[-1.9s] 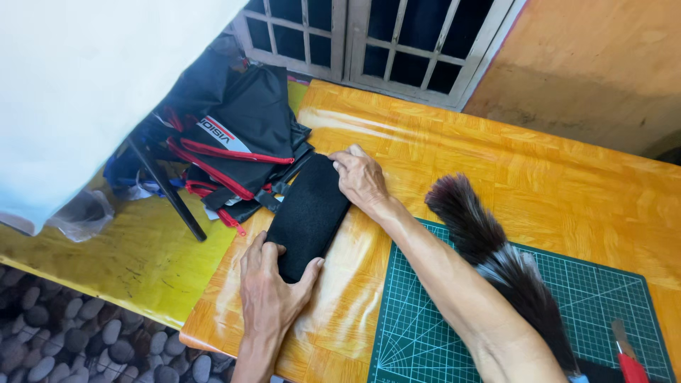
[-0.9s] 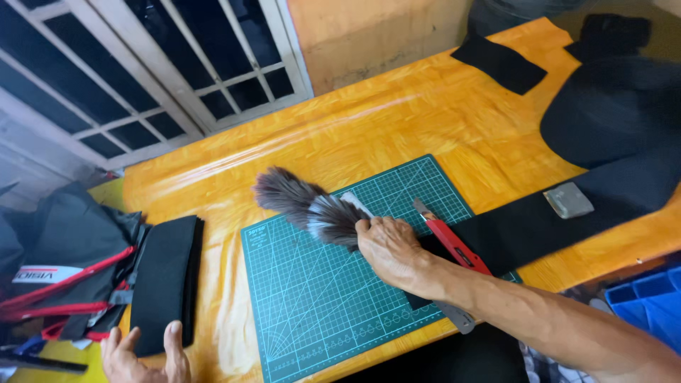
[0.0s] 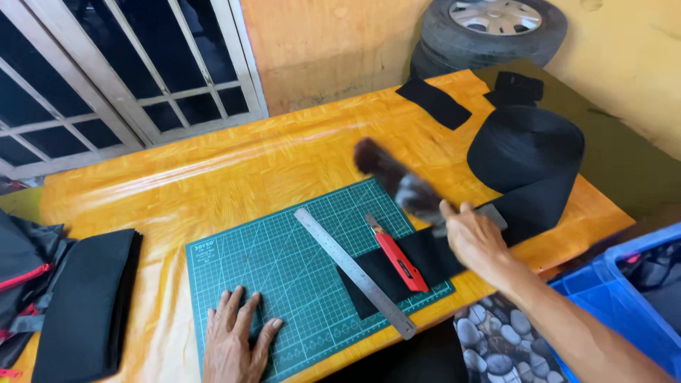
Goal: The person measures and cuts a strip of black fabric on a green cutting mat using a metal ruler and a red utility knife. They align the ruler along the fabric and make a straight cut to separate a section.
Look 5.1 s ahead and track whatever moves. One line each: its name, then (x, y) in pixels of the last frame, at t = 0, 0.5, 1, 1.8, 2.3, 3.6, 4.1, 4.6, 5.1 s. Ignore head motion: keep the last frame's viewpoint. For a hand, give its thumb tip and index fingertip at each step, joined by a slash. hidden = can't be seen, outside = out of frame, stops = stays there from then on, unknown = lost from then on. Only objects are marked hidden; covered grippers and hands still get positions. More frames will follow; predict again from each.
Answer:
feather duster with blue handle: (417, 195) (437, 166) (470, 194) (330, 213) (312, 181) (250, 183) stops
metal ruler: (354, 273) (354, 273) (354, 273) (354, 273) (354, 273) (354, 274) (335, 256) (322, 249) (320, 271)
red utility knife: (398, 257) (398, 257) (398, 257) (398, 257) (398, 257) (388, 248) (398, 243) (355, 222) (355, 217)
left hand: (277, 326)/(257, 296) (279, 328)/(255, 298) (279, 329)/(253, 297) (277, 329)/(250, 301) (268, 325)/(251, 302) (345, 285)/(338, 258) (340, 240)/(311, 224) (328, 237)/(317, 218) (339, 266)/(303, 247)
right hand: (458, 225)/(444, 206) (477, 212)/(461, 180) (514, 222)/(512, 220) (406, 225)/(372, 209) (370, 193)/(350, 175) (387, 263)/(392, 235) (396, 259)/(403, 231) (363, 229)/(351, 214) (363, 224)/(353, 209)

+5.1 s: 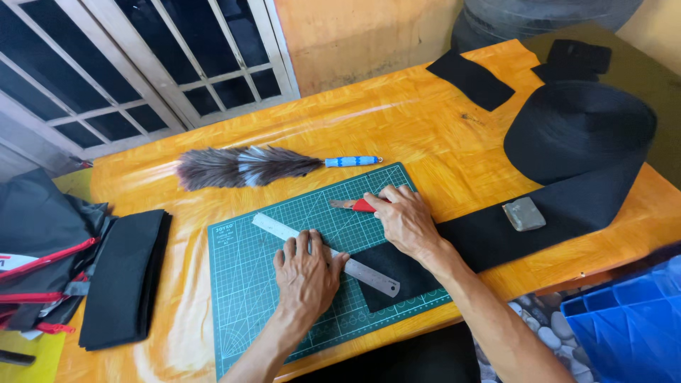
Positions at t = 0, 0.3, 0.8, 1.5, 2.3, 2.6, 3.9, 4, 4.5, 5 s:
metal ruler: (332, 256) (310, 221) (297, 219) stops
long black fabric strip with its roll: (479, 238) (479, 238) (499, 243) (458, 252) (419, 276) (395, 274) (382, 262) (379, 260) (394, 263) (395, 262)
small grey block weight: (524, 214) (524, 214) (524, 214) (530, 191) (547, 95) (599, 149) (544, 208) (563, 210) (574, 163) (595, 209)
left hand: (347, 253)/(312, 232) (325, 210)/(287, 200) (378, 267)/(341, 251) (377, 268)/(361, 257) (284, 303)/(269, 310) (262, 306)/(244, 315) (253, 307)/(235, 314) (253, 312)/(242, 319) (249, 308)/(233, 314) (249, 311)/(233, 318)
right hand: (376, 211)/(366, 195) (376, 212)/(367, 199) (379, 212)/(365, 196) (519, 205)/(543, 183) (533, 112)/(563, 89) (581, 165)/(625, 130) (525, 215)/(556, 205) (549, 212)/(562, 211) (563, 184)/(588, 151) (589, 208)/(577, 202)

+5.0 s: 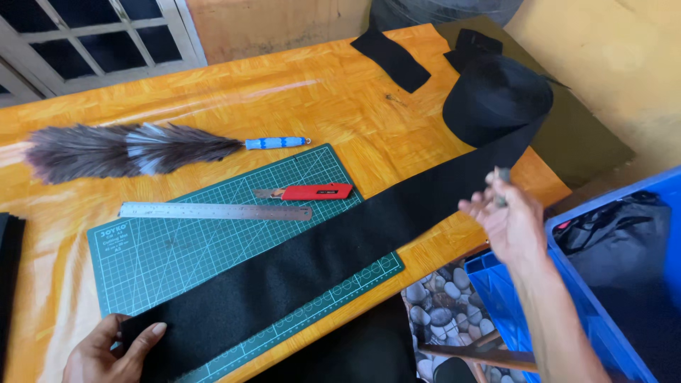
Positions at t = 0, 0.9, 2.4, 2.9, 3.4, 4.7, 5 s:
long black fabric strip with its roll: (335, 251) (312, 264) (329, 257) (315, 266) (317, 269) (257, 267) (255, 267)
small grey block weight: (500, 181) (418, 211) (444, 188) (428, 197) hidden hidden hidden
left hand: (161, 325)/(140, 336) (167, 320)/(127, 346) (160, 330)/(121, 331) (160, 331)/(116, 333) (170, 354)/(148, 335) (180, 348)/(154, 320) (177, 345)/(152, 317)
right hand: (498, 181)/(488, 176) (414, 217)/(414, 207) (435, 194)/(454, 173) (418, 191)/(447, 170) (256, 330)/(237, 281) (218, 360)/(210, 298) (215, 356)/(208, 296)

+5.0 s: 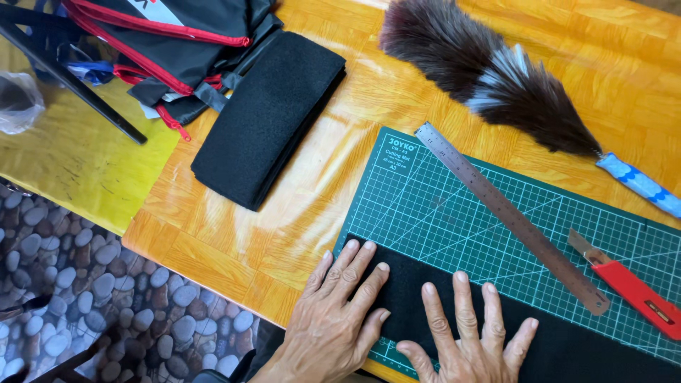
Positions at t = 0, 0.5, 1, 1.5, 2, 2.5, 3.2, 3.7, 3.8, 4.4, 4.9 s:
long black fabric strip with its roll: (519, 330) (510, 319) (507, 308) (504, 304) (505, 305) (561, 343) (487, 330) stops
left hand: (386, 313)/(388, 269) (385, 314)/(386, 268) (384, 311)/(385, 268) (382, 306)/(384, 265) (380, 304)/(384, 265) (381, 302)/(383, 268) (366, 307)/(365, 273) (358, 310)/(361, 274) (358, 310)/(360, 274) (360, 307)/(361, 272) (349, 315)/(351, 277)
right hand: (395, 342)/(429, 284) (397, 343)/(431, 284) (400, 348)/(432, 289) (402, 347)/(431, 292) (399, 346)/(429, 290) (414, 345)/(454, 290) (478, 350)/(529, 308) (481, 349)/(527, 309) (482, 348)/(527, 308) (484, 346)/(528, 306) (512, 347)/(545, 308)

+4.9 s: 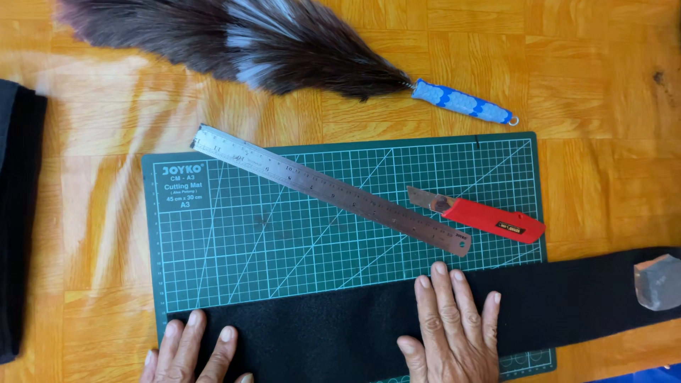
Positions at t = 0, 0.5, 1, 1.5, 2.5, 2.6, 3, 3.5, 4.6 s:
long black fabric strip with its roll: (383, 323) (375, 322) (346, 342) (358, 357) (350, 350) (352, 338) (359, 325) (355, 322) (335, 339)
left hand: (249, 370)/(230, 332) (243, 378)/(228, 333) outside/(198, 365) outside/(172, 382) outside/(166, 381) outside/(164, 379) outside/(161, 381) outside/(165, 377) outside
right hand: (402, 341)/(422, 279) (366, 340)/(436, 273) (362, 344)/(438, 274) (363, 337)/(436, 271) (366, 340)/(410, 278) (373, 330)/(402, 276) (381, 329)/(407, 263) (377, 334)/(404, 271) (380, 327)/(399, 275)

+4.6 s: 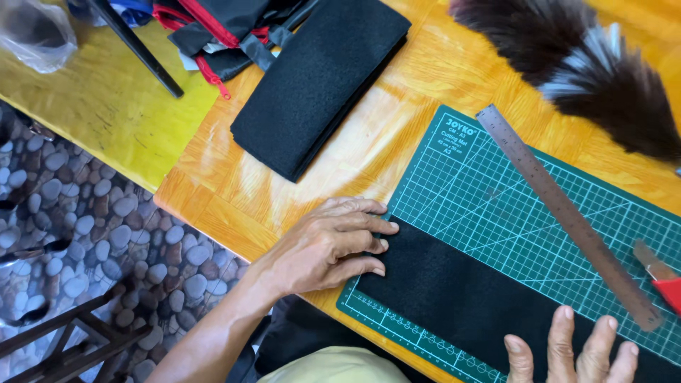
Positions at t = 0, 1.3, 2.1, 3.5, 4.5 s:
long black fabric strip with its roll: (511, 314) (539, 324) (516, 337) (532, 332) (535, 333)
left hand: (384, 273)/(383, 251) (397, 265)/(398, 249) (333, 279)/(352, 258) (380, 286)/(371, 261) (380, 281)/(382, 252)
right hand: (511, 341)/(570, 307) (502, 362)/(569, 326) (519, 341)/(572, 316) (511, 338)/(564, 312) (506, 343)/(564, 316)

